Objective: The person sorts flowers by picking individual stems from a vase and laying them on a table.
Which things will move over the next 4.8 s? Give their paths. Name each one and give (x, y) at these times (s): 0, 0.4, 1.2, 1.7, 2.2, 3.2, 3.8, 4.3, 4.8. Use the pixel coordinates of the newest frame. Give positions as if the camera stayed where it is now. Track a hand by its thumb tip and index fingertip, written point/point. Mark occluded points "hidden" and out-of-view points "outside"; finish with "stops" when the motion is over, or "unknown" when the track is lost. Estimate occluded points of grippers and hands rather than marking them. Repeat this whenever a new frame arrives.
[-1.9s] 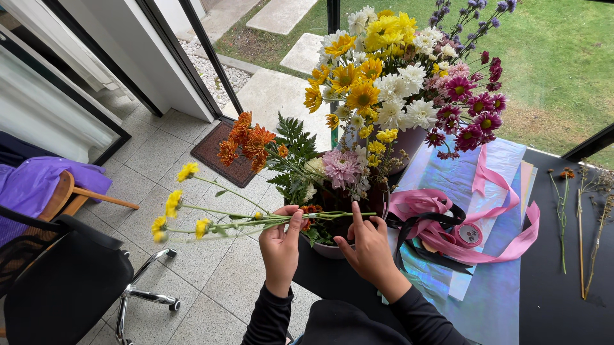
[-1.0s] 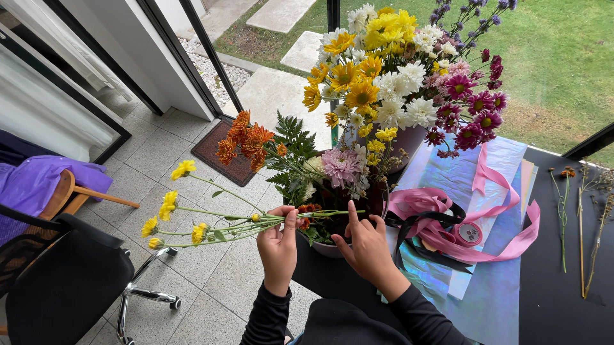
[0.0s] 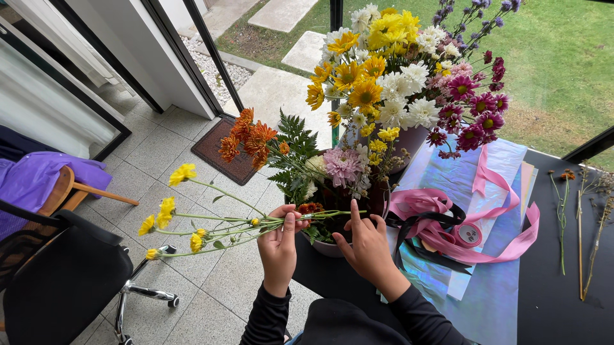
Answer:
yellow chrysanthemum stem: (248, 224) (246, 232) (242, 232) (276, 224) (319, 220) (518, 282) outside outside outside
left hand: (291, 217)/(296, 209) (280, 216)/(282, 210) (277, 224)/(281, 219) (310, 237)/(289, 208) (329, 244)/(329, 211) (573, 302)/(567, 281) outside outside outside
right hand: (336, 235)/(353, 202) (339, 234)/(356, 201) (357, 227)/(355, 211) (372, 273)/(368, 272) (386, 323)/(385, 318) outside outside outside outside

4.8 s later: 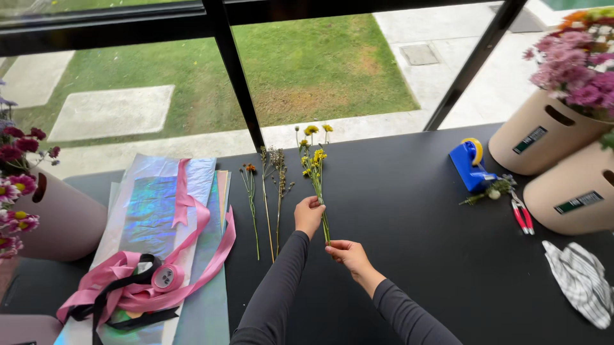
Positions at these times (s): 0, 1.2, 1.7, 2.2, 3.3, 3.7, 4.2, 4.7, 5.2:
yellow chrysanthemum stem: (319, 187) (315, 202) (316, 194) (316, 194) hidden hidden hidden hidden hidden
left hand: (324, 206)/(317, 197) (313, 222)/(308, 216) (300, 246)/(302, 242) (233, 295)/(235, 287) outside outside outside outside outside
right hand: (324, 248)/(326, 242) (319, 243)/(320, 239) (307, 254)/(305, 253) (233, 305)/(231, 305) outside outside outside outside outside

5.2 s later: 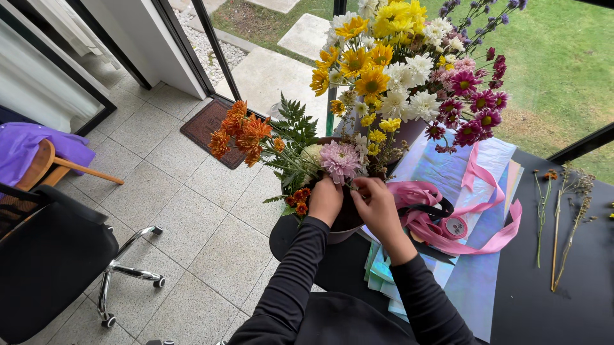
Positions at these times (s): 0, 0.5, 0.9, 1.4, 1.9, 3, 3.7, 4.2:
small orange chrysanthemum stem: hidden hidden (308, 148) (329, 156) (358, 191) (333, 198) (274, 201) (275, 211)
left hand: (334, 180)/(331, 180) (335, 187)/(328, 180) (341, 179)/(325, 166) (335, 180)/(335, 180) (344, 202)/(340, 181) (339, 210)/(339, 190) (290, 201)/(289, 197) (286, 210)/(285, 206)
right hand: (353, 192)/(354, 182) (346, 191)/(345, 188) (345, 193)/(344, 188) (341, 203)/(339, 192) (348, 196)/(351, 190) (340, 204)/(339, 197) (332, 225)/(351, 184) (327, 221)/(338, 185)

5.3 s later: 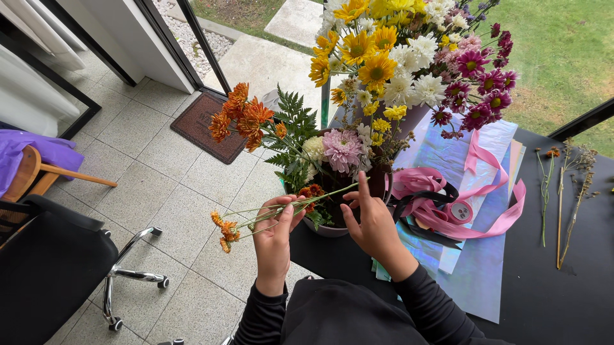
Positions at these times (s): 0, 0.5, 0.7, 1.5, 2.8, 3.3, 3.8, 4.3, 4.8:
small orange chrysanthemum stem: (278, 210) (276, 208) (279, 205) (277, 204) (267, 211) (265, 212) (301, 214) (388, 237) (510, 278)
left hand: (290, 205)/(292, 203) (295, 207)/(287, 198) (297, 207)/(286, 197) (276, 203)/(275, 197) (270, 209)/(270, 204) (270, 211)/(271, 206) (288, 216)/(285, 191) (386, 231)/(380, 213) (525, 268)/(517, 246)
right hand: (344, 207)/(360, 173) (352, 198)/(346, 191) (353, 196)/(348, 193) (348, 202)/(366, 174) (357, 200)/(362, 173) (344, 203)/(341, 199) (376, 221)/(375, 214) (448, 293)/(443, 287) outside

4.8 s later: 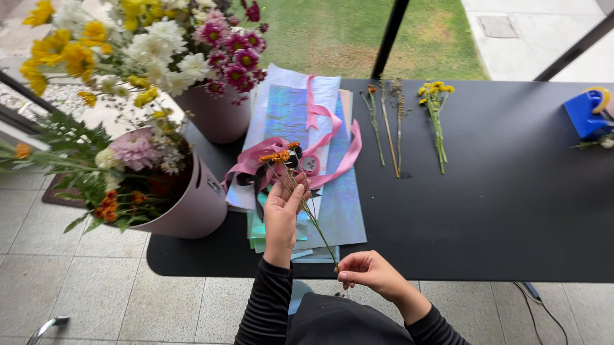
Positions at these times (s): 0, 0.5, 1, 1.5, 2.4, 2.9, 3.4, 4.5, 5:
small orange chrysanthemum stem: (303, 201) (348, 168) (383, 150) (397, 127) (370, 126) stops
left hand: (301, 188)/(295, 173) (357, 184)/(350, 169) (384, 172)/(381, 167) (395, 157)/(391, 152) (368, 146)/(364, 143) (373, 173)/(371, 170) (348, 194)/(350, 191) (162, 252)/(165, 244) (136, 190)/(142, 183)
right hand: (338, 277)/(339, 276) (360, 237)/(358, 234) (386, 207)/(382, 205) (392, 170)/(392, 168) (384, 155)/(382, 154) (395, 175)/(391, 173) (355, 188)/(349, 188) (180, 213)/(171, 206) (156, 195)/(146, 187)

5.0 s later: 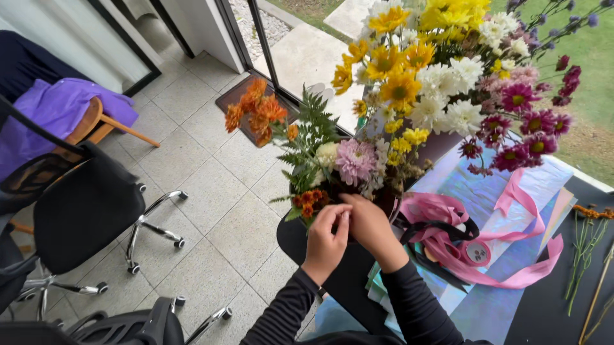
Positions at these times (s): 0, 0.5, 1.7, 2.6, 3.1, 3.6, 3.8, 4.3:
red-orange chrysanthemum sprig: (310, 203) (310, 203) (363, 188) (324, 169) (325, 171) (351, 172) (350, 168) (330, 157)
left hand: (345, 212)/(351, 207) (355, 244)/(359, 235) (334, 221)/(335, 207) (345, 194)/(347, 190) (344, 203)/(341, 191) (346, 203)/(344, 198) (343, 198)/(343, 193) (334, 189)/(334, 183)
right hand: (345, 214)/(340, 198) (345, 216)/(342, 215) (370, 195)/(376, 201) (354, 207)/(356, 187) (350, 207)/(346, 203) (356, 203)/(353, 197) (356, 202)/(358, 188) (357, 204)/(355, 197)

